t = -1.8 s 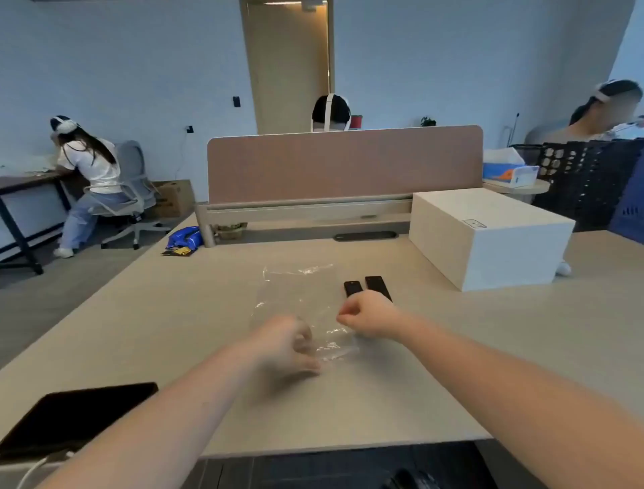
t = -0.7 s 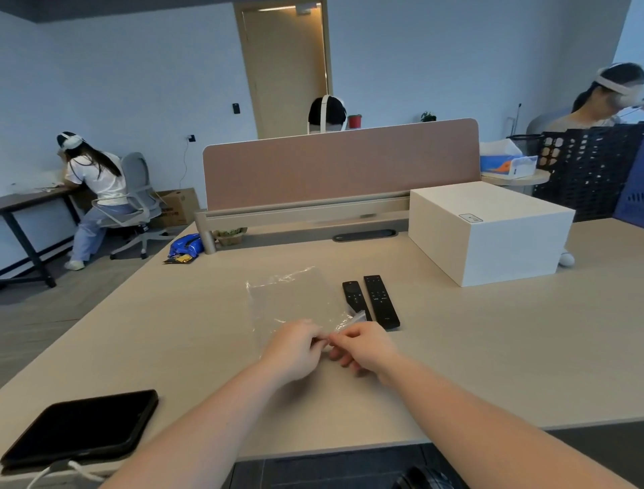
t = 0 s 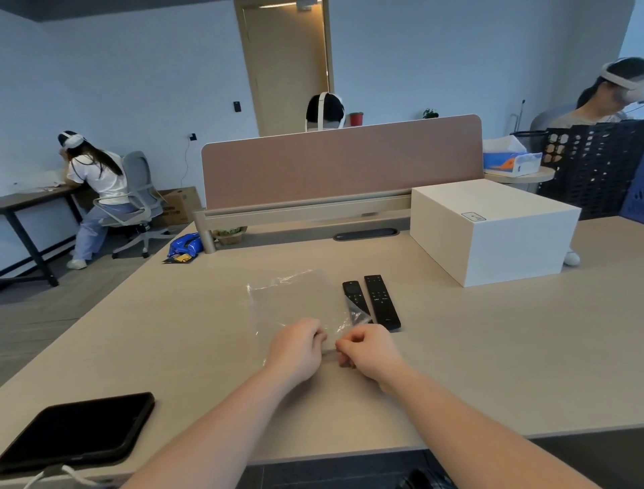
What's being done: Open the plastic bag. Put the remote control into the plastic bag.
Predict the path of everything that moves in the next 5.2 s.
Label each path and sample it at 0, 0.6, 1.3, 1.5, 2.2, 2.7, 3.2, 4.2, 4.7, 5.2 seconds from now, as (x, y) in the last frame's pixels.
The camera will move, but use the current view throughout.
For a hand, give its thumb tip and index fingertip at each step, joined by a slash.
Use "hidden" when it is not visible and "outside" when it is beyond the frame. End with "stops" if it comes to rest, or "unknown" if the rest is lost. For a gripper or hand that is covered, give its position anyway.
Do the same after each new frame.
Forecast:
clear plastic zip bag: (297, 305) (311, 311) (296, 307) (297, 305) (295, 299) (285, 288) (299, 282) (296, 287) (300, 295) (303, 293)
shorter black remote control: (356, 301) (356, 301) (356, 301) (351, 303) (347, 285) (317, 309) (311, 307) (277, 287) stops
longer black remote control: (382, 301) (382, 301) (382, 301) (382, 301) (382, 301) (382, 301) (382, 301) (382, 301) (372, 284) (374, 291)
left hand: (320, 328)/(319, 339) (280, 337)/(307, 285) (284, 316)/(279, 312) (283, 308)/(286, 308) (276, 325)/(291, 299) (272, 311)/(279, 284) (292, 314)/(312, 290) (279, 320)/(300, 297) (285, 318)/(300, 295) (290, 320)/(302, 292)
right hand: (342, 344)/(342, 355) (358, 337)/(349, 350) (344, 324)/(362, 328) (349, 318)/(365, 328) (358, 305)/(366, 310) (339, 321)/(352, 323) (313, 319)/(324, 322) (306, 327)/(288, 320) (369, 305)/(372, 298) (386, 310)/(389, 296)

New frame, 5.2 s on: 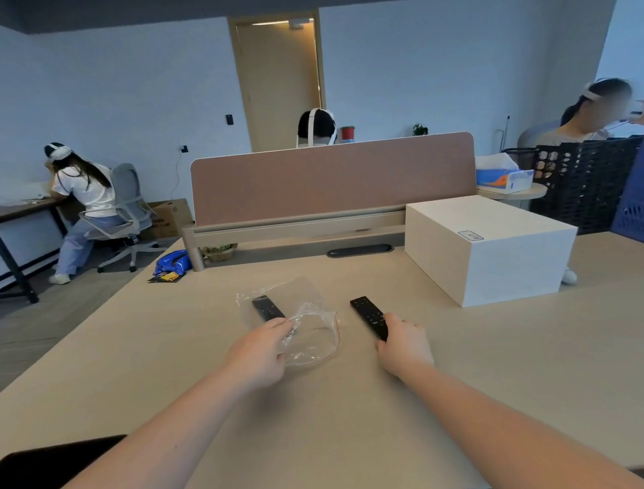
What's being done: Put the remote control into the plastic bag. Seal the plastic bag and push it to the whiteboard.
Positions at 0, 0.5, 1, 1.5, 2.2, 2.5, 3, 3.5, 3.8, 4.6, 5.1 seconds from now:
longer black remote control: (371, 317) (332, 319) (316, 337) (297, 325) (284, 306) stops
left hand: (282, 348)/(295, 316) (278, 344)/(290, 315) (274, 341)/(292, 307) (273, 345)/(295, 310) (270, 350)/(296, 319) (297, 366)/(296, 341) (262, 373)/(260, 379) (248, 381)/(260, 359) (268, 353)/(267, 359) (272, 347)/(273, 350) (268, 346)/(272, 350)
right hand: (384, 334)/(387, 318) (354, 324)/(349, 307) (325, 343)/(328, 335) (317, 350)/(327, 343) (319, 343)/(313, 337) (344, 316)/(343, 317) (351, 329)/(338, 323) (371, 312)/(358, 308) (345, 322)/(330, 310) (285, 341)/(286, 343) (278, 348)/(279, 347)

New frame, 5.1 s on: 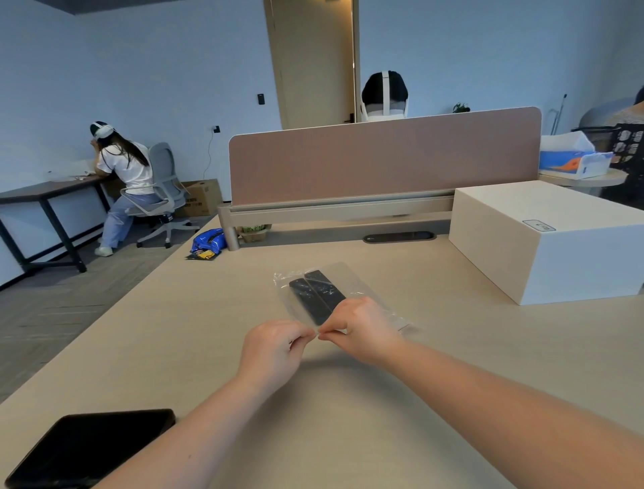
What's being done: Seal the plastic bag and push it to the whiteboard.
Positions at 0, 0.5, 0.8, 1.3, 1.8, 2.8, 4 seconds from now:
clear plastic zip bag: (332, 299) (331, 300) (331, 302) (337, 306) (343, 309) (368, 300) (433, 266)
shorter black remote control: (310, 300) (310, 300) (310, 300) (310, 300) (310, 300) (354, 280) (432, 241)
longer black remote control: (328, 291) (328, 291) (328, 291) (328, 291) (328, 291) (365, 280) (440, 248)
left hand: (311, 332)/(314, 337) (308, 333)/(311, 338) (310, 335)/(310, 343) (305, 340)/(302, 349) (320, 363)/(312, 352) (355, 311)/(345, 291) (419, 279)/(401, 263)
right hand: (320, 335)/(320, 334) (320, 334)/(323, 341) (353, 334)/(353, 340) (449, 348)/(434, 341) (443, 319)/(415, 299) (414, 300)/(396, 279) (482, 279)/(475, 273)

